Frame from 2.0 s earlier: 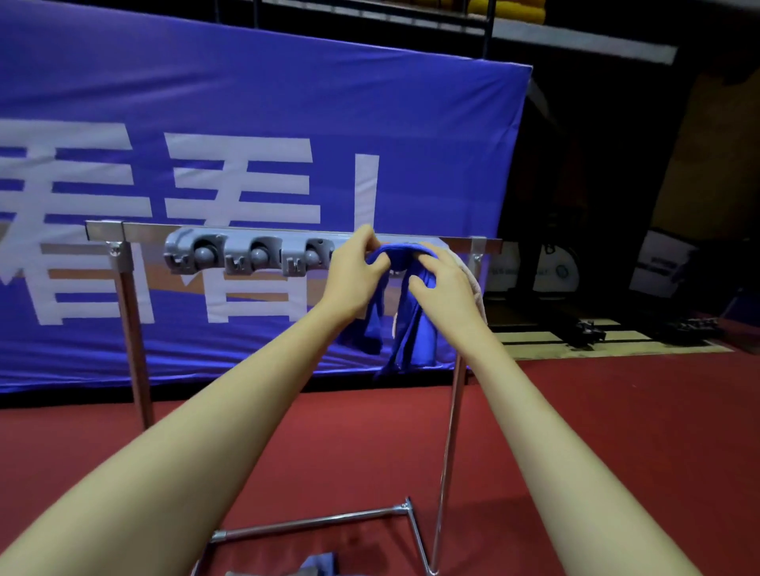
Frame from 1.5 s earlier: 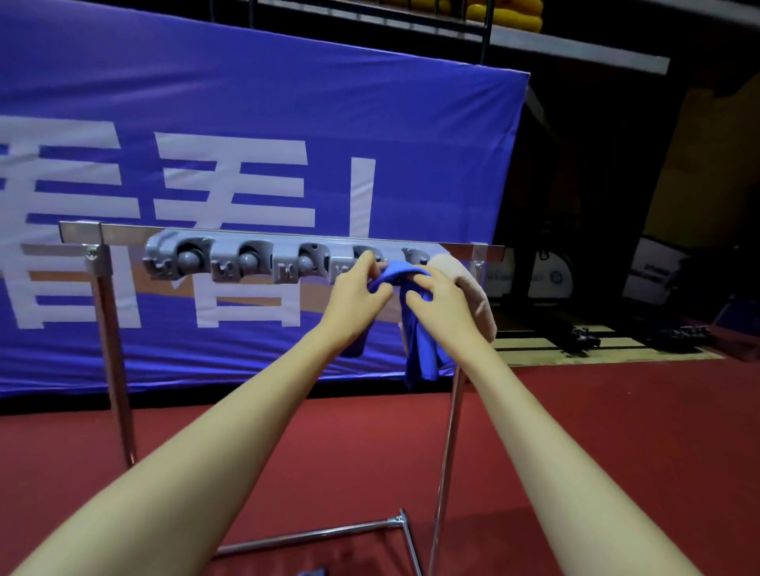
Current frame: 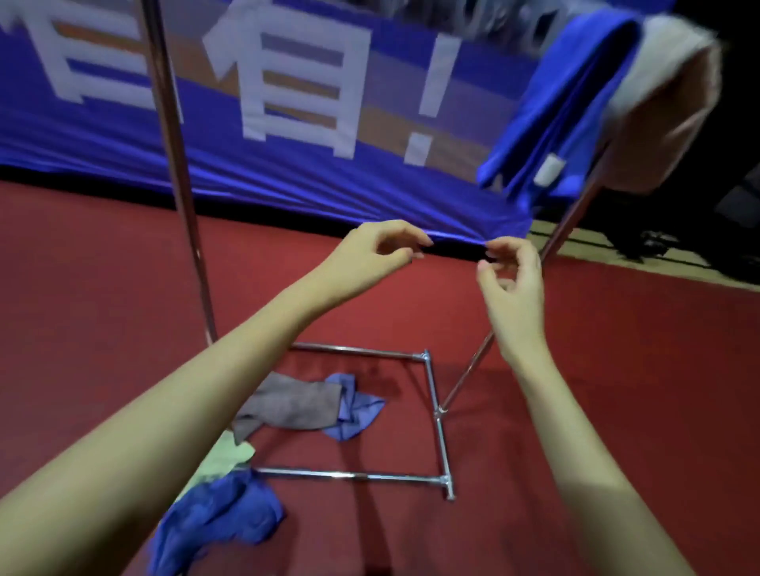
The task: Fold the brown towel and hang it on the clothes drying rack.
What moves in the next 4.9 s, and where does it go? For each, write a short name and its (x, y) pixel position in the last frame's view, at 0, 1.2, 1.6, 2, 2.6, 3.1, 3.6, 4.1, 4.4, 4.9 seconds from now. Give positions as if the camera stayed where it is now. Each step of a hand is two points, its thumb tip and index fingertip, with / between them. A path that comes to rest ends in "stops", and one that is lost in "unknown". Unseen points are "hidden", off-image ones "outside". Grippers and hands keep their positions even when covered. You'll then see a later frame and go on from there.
brown towel: (289, 404) (275, 405) (276, 405) (350, 432) (398, 500) (364, 474) (389, 528) (369, 519) (401, 524) (386, 515)
left hand: (405, 260)/(429, 250) (265, 438)/(279, 430) (277, 387)/(295, 370) (336, 390)/(332, 378) (326, 360)/(322, 372) (273, 363)/(269, 374) (382, 422)/(380, 422) (374, 416)/(377, 414) (377, 421)/(385, 418) (384, 428)/(387, 413)
right hand: (481, 264)/(489, 243) (324, 425)/(325, 420) (309, 389)/(300, 387) (356, 388)/(360, 372) (419, 435)/(423, 436) (442, 419)/(449, 415) (405, 411)/(389, 404) (379, 429)/(395, 430) (386, 413)/(401, 420) (383, 411)/(398, 422)

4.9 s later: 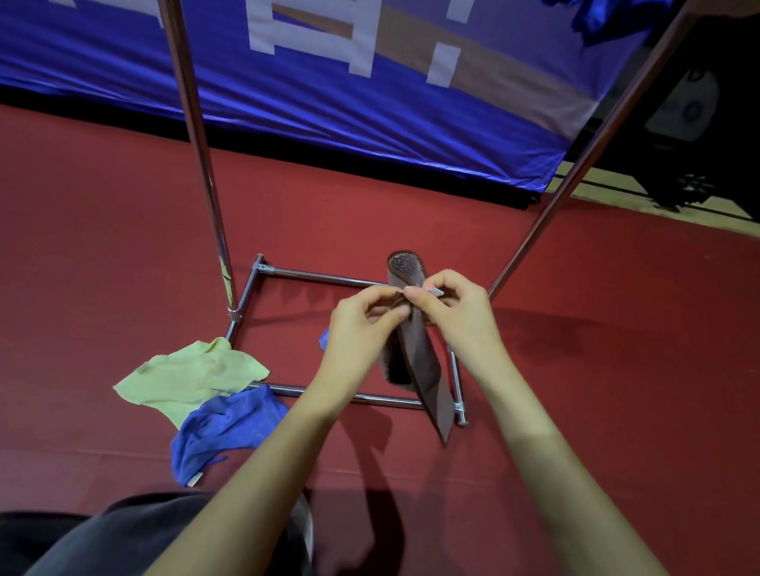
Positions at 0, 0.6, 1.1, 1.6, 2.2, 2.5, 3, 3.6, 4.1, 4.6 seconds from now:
brown towel: (416, 344) (380, 355) (402, 311) (402, 320) (418, 315) (415, 297) (397, 298) (403, 304) (407, 324) (420, 302)
left hand: (405, 310)/(410, 294) (347, 280)/(356, 268) (342, 273)/(343, 265) (336, 277)/(366, 268) (366, 301)/(387, 243) (399, 290)/(422, 209) (413, 238)/(413, 212) (382, 253)/(389, 224) (392, 261)/(401, 265) (406, 265)/(409, 272)
right hand: (406, 289)/(422, 300) (441, 327)/(442, 313) (458, 285)/(474, 269) (451, 302)/(447, 254) (455, 306)/(455, 246) (429, 299)/(424, 227) (414, 300)/(415, 249) (416, 262)/(422, 250) (411, 264)/(420, 246) (427, 266)/(429, 274)

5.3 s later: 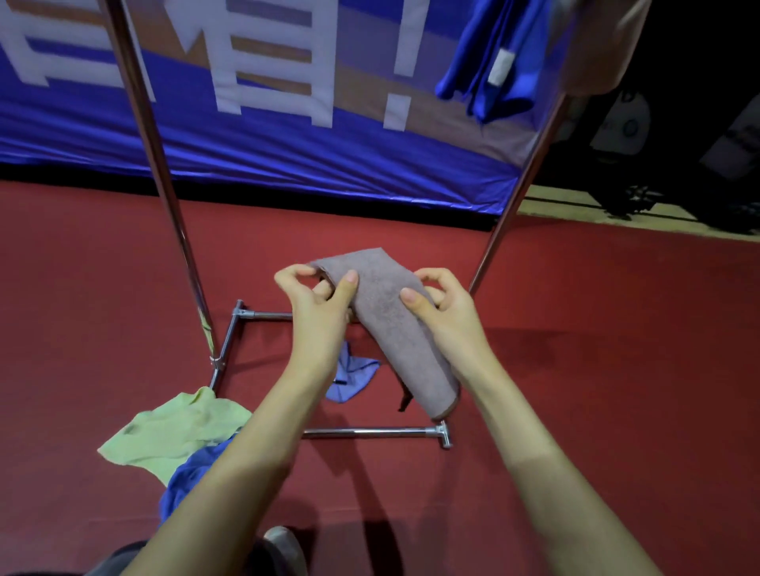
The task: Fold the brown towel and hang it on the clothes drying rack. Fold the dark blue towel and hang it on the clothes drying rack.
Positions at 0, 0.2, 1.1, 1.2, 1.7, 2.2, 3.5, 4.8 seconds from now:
brown towel: (389, 309) (411, 247) (462, 20) outside outside outside outside hidden
dark blue fluffy towel: (351, 374) (351, 374) (351, 374) (351, 374) (351, 374) (351, 374) (351, 374) (329, 368)
left hand: (349, 274)/(323, 270) (367, 250)/(379, 202) outside outside outside outside (405, 117)/(396, 36) (280, 377)/(289, 372)
right hand: (400, 293)/(408, 281) (421, 232)/(432, 210) outside outside outside outside (413, 102)/(416, 76) (334, 371)/(333, 364)

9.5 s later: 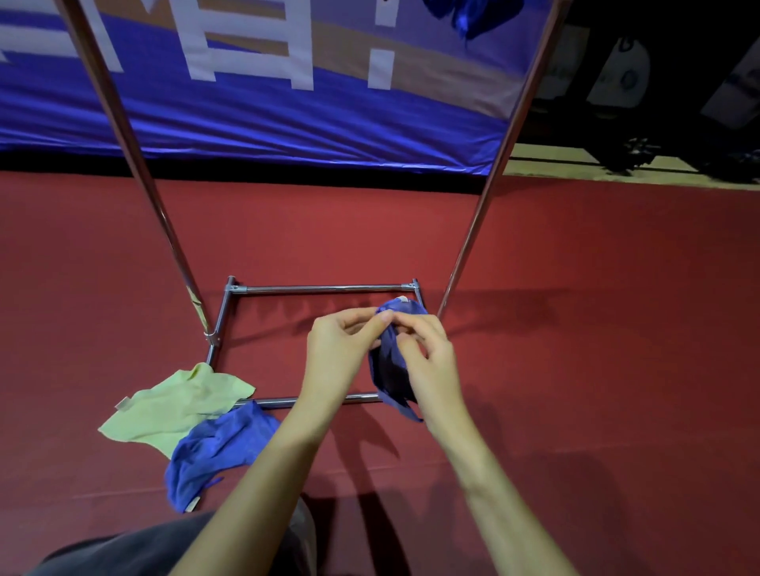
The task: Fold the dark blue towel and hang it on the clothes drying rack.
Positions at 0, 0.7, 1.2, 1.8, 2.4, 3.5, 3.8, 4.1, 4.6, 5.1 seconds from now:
dark blue fluffy towel: (395, 356) (376, 357) (377, 353) (376, 342) (390, 281) (404, 117) (384, 106) (405, 31) (411, 96) (385, 11)
left hand: (387, 314)/(392, 311) (352, 321)/(363, 313) (312, 321)/(319, 312) (307, 286)/(306, 276) (340, 252)/(338, 198) outside outside outside outside outside
right hand: (399, 335)/(383, 316) (406, 341)/(401, 324) (411, 326)/(423, 319) (440, 294)/(415, 295) (435, 239)/(430, 196) outside (443, 10)/outside outside outside (395, 39)/(400, 13)

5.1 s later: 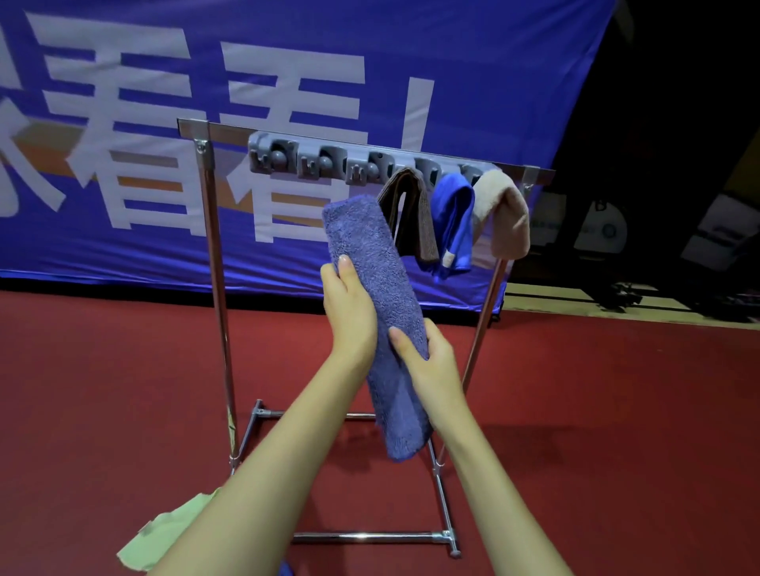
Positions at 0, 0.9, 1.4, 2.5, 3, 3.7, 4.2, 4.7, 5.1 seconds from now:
dark blue fluffy towel: (386, 321) (361, 263) (348, 216) (353, 188) (361, 187) (354, 202) stops
left hand: (342, 255)/(354, 270) (348, 257)/(339, 237) (316, 214)/(334, 177) (335, 189)/(355, 165) (336, 177)/(335, 193) (365, 214)/(367, 197) (355, 192)/(360, 157) (349, 236)/(366, 177) (338, 251)/(350, 197)
right hand: (390, 331)/(392, 321) (390, 246)/(382, 225) (361, 214)/(353, 182) (364, 186)/(364, 163) (372, 190)/(380, 196) (368, 220)/(351, 215) (372, 200)/(362, 167) (368, 230)/(351, 177) (376, 248)/(366, 209)

